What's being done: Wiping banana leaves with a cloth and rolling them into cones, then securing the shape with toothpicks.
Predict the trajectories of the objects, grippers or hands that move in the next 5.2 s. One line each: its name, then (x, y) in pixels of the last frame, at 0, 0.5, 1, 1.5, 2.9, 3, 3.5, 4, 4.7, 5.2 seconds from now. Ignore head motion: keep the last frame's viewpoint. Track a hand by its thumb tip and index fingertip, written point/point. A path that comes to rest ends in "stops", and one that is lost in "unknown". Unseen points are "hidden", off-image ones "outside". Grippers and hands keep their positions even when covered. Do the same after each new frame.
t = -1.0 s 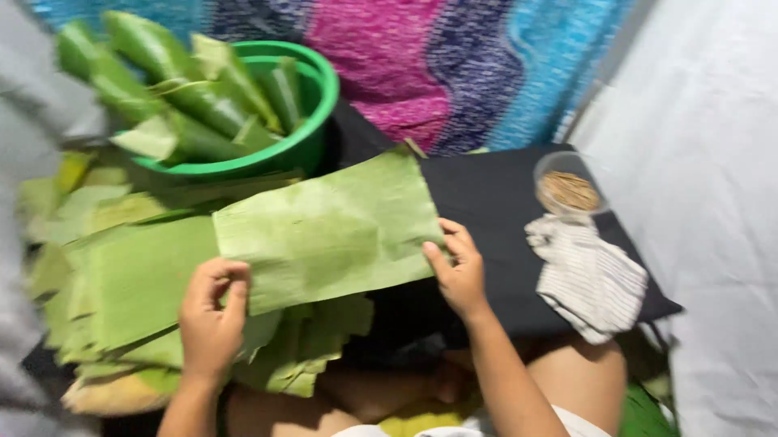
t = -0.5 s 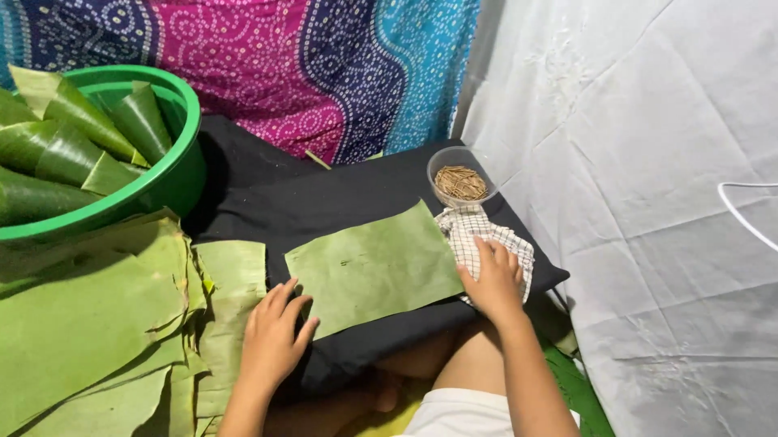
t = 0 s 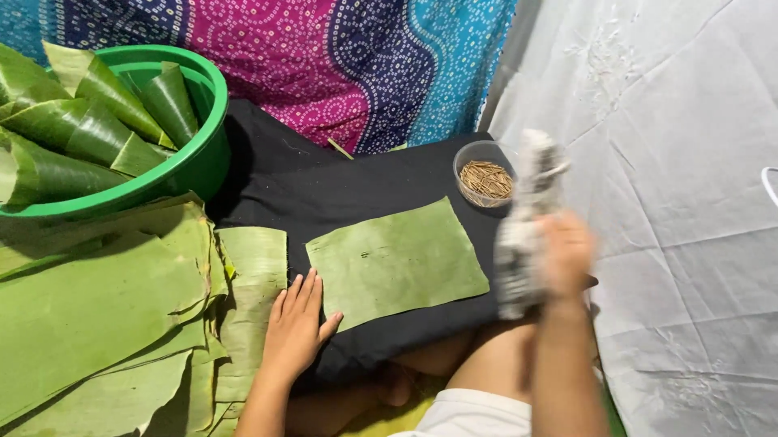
rectangular banana leaf piece: (396, 261) (396, 261) (396, 261) (396, 261) (392, 277) (360, 277) (360, 277) (360, 277) (383, 270) (385, 284)
white checkered cloth: (529, 225) (349, 258) (433, 243) (469, 264) (519, 274) (511, 271) (381, 250) (406, 238) (520, 276) (520, 276)
left hand: (339, 316)/(314, 280) (329, 329)/(310, 291) (330, 311)/(313, 279) (329, 312)/(313, 280) (315, 286)/(314, 268) (319, 298)/(316, 275) (319, 310)/(308, 279) (322, 312)/(310, 284) (335, 343)/(335, 320) (270, 272)/(268, 256)
right hand: (538, 226)/(533, 217) (325, 288)/(325, 253) (409, 237)/(416, 219) (454, 273)/(449, 247) (481, 218)/(485, 201) (496, 245)/(506, 223) (391, 247)/(397, 239) (388, 254)/(383, 226) (469, 310)/(441, 276) (463, 216)/(461, 201)

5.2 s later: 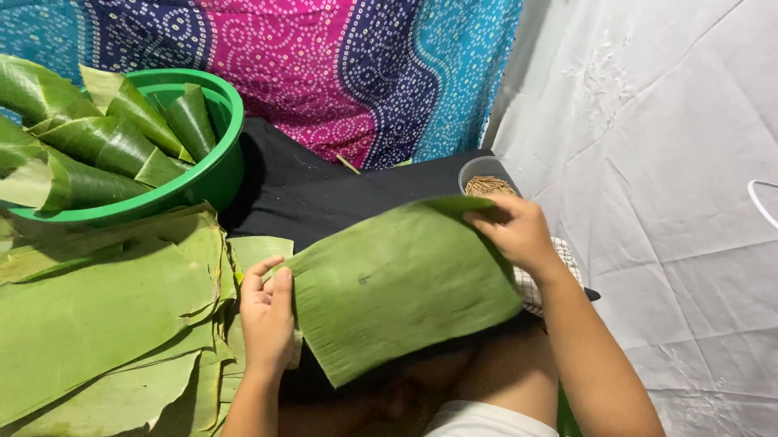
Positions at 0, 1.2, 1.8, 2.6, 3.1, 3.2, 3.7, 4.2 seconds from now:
rectangular banana leaf piece: (399, 285) (376, 309) (378, 306) (407, 317) (399, 307) (403, 303) (412, 295) (415, 312)
left hand: (289, 277)/(286, 263) (327, 324)/(342, 340) (373, 341)/(373, 291) (390, 363)/(401, 356) (378, 377)/(398, 323) (383, 365)/(397, 328) (372, 337)/(388, 312) (376, 330)/(402, 356)
right hand: (470, 223)/(467, 209) (436, 284)/(433, 274) (419, 344)/(407, 334) (437, 317)/(423, 319) (432, 301)/(426, 304) (433, 300)/(427, 303) (438, 278)/(439, 300) (432, 346)/(423, 308)

